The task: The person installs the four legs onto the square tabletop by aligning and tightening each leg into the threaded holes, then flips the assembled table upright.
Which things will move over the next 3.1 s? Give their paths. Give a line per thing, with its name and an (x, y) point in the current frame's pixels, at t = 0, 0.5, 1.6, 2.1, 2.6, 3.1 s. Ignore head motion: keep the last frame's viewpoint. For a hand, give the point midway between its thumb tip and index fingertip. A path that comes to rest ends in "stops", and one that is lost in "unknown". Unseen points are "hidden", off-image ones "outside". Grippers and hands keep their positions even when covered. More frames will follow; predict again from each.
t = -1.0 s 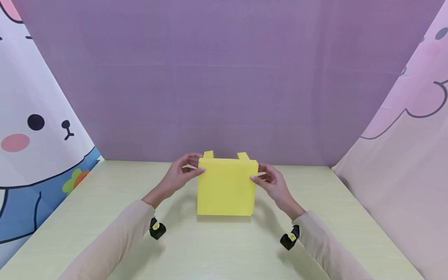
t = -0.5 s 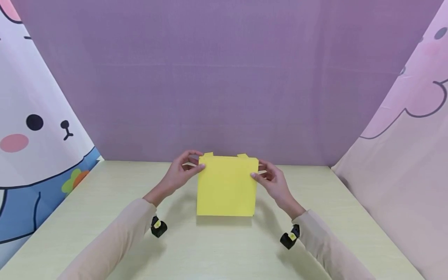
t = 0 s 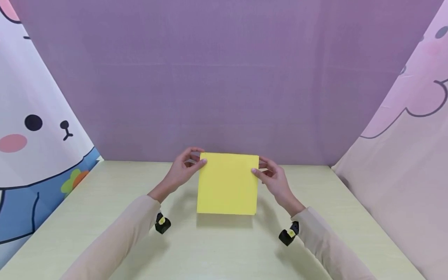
small yellow square table: (227, 184) (228, 181) (227, 176) (227, 174) stops
left hand: (203, 156) (202, 156) (201, 158) (202, 157) (201, 164) (201, 167)

